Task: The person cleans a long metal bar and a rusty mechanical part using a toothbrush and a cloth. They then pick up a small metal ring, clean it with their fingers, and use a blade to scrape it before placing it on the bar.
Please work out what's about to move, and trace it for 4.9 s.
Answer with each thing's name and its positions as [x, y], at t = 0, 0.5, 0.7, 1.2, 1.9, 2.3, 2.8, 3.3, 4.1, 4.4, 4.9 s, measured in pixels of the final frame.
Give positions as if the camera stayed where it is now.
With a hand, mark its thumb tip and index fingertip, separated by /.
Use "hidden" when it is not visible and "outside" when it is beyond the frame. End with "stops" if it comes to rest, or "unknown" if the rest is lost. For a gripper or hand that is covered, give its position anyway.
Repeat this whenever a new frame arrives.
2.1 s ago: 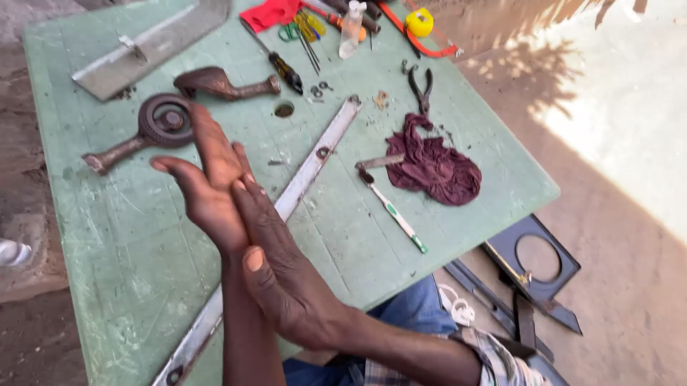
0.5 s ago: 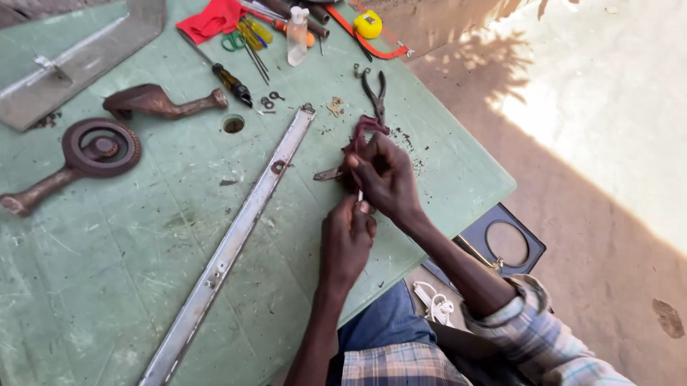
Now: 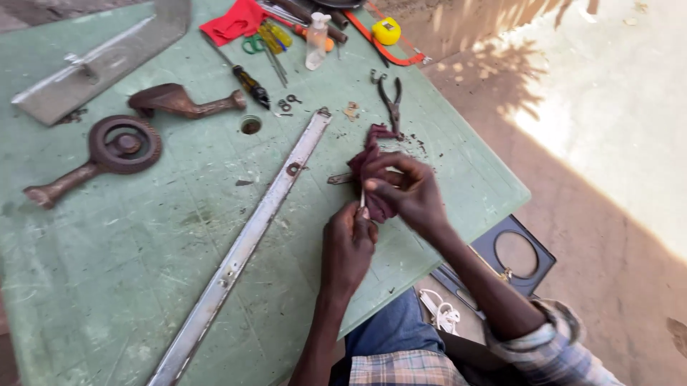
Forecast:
white and green toothbrush: [362, 208] [358, 223] [361, 215] [378, 233] [360, 219] [373, 217] [367, 220] [371, 233] [276, 246] [277, 232] [340, 138]
maroon cloth: [374, 175] [397, 169] [390, 173] [383, 171] [387, 179] [380, 180] [373, 174] [396, 176] [369, 189] stops
long metal bar: [233, 266] [233, 266] [233, 266] [233, 266] [233, 266] [233, 266] [233, 266] [233, 266] [231, 284] [233, 282] [243, 284]
left hand: [358, 209]/[374, 219] [355, 227]/[370, 239] [360, 223]/[375, 234] [375, 239]/[379, 243] [362, 227]/[364, 227] [378, 224]/[387, 234] [369, 221]/[381, 226] [372, 235]/[384, 239] [210, 327]/[180, 306] [215, 322]/[189, 301] [217, 319]/[197, 300]
right hand: [370, 174]/[373, 158] [406, 126]/[409, 124] [376, 172]/[374, 147] [382, 154]/[387, 162] [365, 189]/[363, 168] [379, 179]/[379, 190] [367, 181]/[356, 173] [418, 153]/[416, 141] [300, 255]/[276, 243] [304, 244]/[281, 235] [348, 163]/[340, 147]

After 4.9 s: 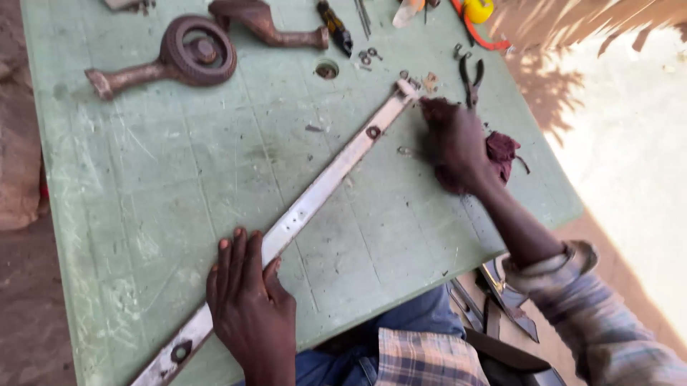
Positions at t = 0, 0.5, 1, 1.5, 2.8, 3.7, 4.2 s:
white and green toothbrush: [423, 105] [403, 139] [420, 149] [447, 107] [444, 124] [189, 366] [329, 240]
long metal bar: [283, 232] [287, 227] [293, 229] [292, 233] [290, 228] [296, 225] [292, 246]
left hand: [270, 258]/[255, 234] [267, 257]/[254, 235] [267, 260]/[258, 237] [267, 262]/[258, 240] [272, 266]/[257, 236] outside outside
right hand: [422, 133]/[417, 114] [416, 153]/[403, 144] [431, 168]/[411, 148] [451, 127]/[438, 119] [449, 155]/[438, 131] [264, 372]/[205, 353] [357, 248]/[339, 234]

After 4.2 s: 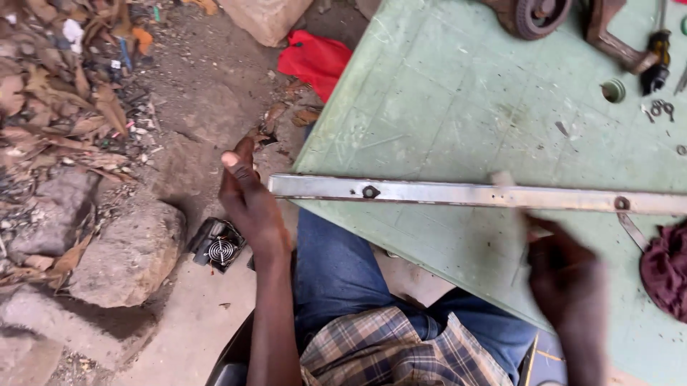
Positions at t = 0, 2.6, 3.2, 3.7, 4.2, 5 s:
white and green toothbrush: [523, 218] outside outside stops
long metal bar: [494, 196] hidden hidden [499, 207] [525, 204] [515, 196]
right hand: [541, 244]/[531, 221] outside outside outside/[671, 212] [651, 218]/[642, 198] [525, 36]/outside

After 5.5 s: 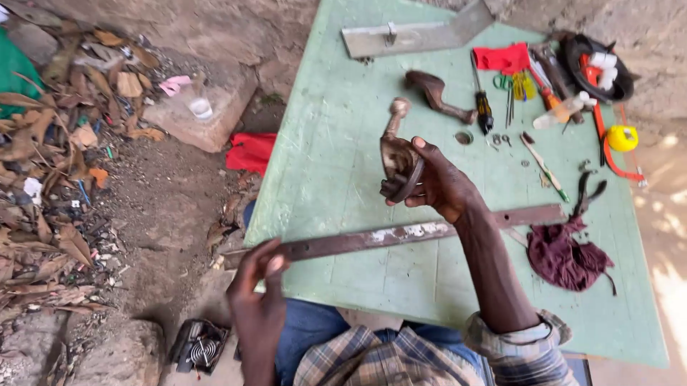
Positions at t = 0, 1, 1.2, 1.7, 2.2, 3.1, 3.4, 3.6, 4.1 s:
long metal bar: [408, 233] [408, 233] [403, 240] [394, 237] [394, 249] [445, 215] [442, 200] [442, 197] [435, 192]
rusty round stove burner: [399, 161] [294, 223] [297, 225] [305, 215] [321, 218] [348, 231] [345, 220] stops
left hand: [277, 263]/[274, 244] [230, 277]/[218, 273] [231, 268]/[224, 262] [229, 261]/[227, 266] [234, 246]/[217, 242] [284, 180]/[264, 197] [291, 164]/[277, 183] [293, 157]/[279, 175] [289, 162]/[281, 179]
right hand: [416, 141]/[392, 147] [275, 246]/[298, 220] [273, 245]/[302, 218] [271, 227]/[308, 208] [283, 227]/[320, 212] [308, 196]/[335, 217] [321, 182]/[359, 207] [349, 168]/[370, 183] [389, 181]/[382, 181]

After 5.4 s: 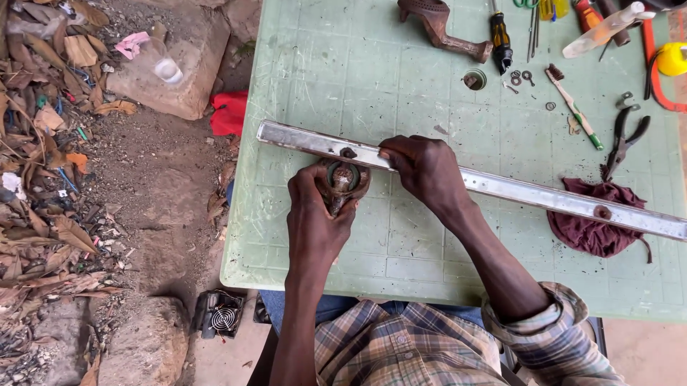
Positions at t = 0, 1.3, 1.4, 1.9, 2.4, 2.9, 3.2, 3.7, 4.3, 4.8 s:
long metal bar: [464, 178] [468, 171] [462, 173] [438, 177] [438, 177] [438, 177] [434, 179] [454, 191] [442, 195] [439, 197]
rusty round stove burner: [341, 189] [339, 187] [331, 192] [318, 204] [315, 206] [305, 207] stops
rusty stove burner: [436, 25] [436, 25] [436, 25] [436, 25] [449, 21] [679, 249] [563, 265] [574, 235] [569, 244] [550, 245]
left hand: [354, 206]/[325, 169] [362, 189]/[321, 150] [356, 194]/[313, 156] [342, 206]/[296, 171] [338, 206]/[291, 169] [503, 208]/[508, 158] [493, 196]/[496, 172] [513, 207]/[517, 182] [499, 220]/[509, 195] [495, 221]/[502, 197]
right hand: [382, 152]/[374, 149] [382, 152]/[372, 151] [375, 156]/[366, 155] [432, 76]/[430, 67] [471, 49]/[474, 50] outside/[667, 299] [584, 294]/[563, 311] [588, 259]/[558, 274] [592, 269]/[561, 280] [582, 269]/[562, 270]

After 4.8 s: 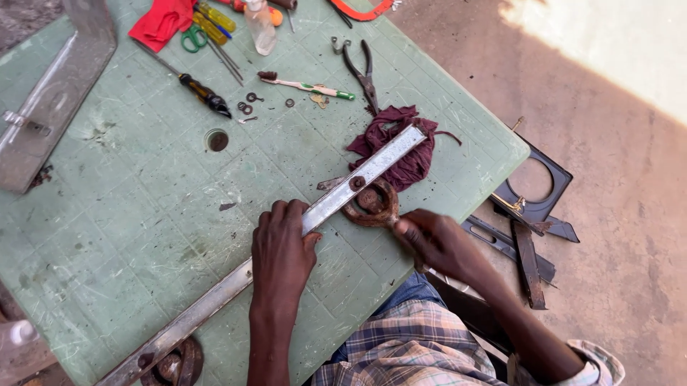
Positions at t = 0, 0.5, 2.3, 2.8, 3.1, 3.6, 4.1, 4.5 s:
maroon cloth: [397, 148] [391, 150] [278, 275] [278, 275] [278, 275] [278, 275] [278, 275] [395, 168]
small dark metal ring: [251, 96] [251, 96] [254, 108] [269, 174] [277, 258] hidden hidden hidden
left hand: [318, 237]/[305, 214] [365, 202]/[342, 179] unknown
right hand: [398, 218]/[397, 222] [409, 162]/[418, 147] [263, 108]/[257, 107] [278, 174]/[277, 171] [287, 256]/[288, 243] [293, 220]/[283, 203] [398, 82]/[401, 82] [434, 151]/[439, 120]

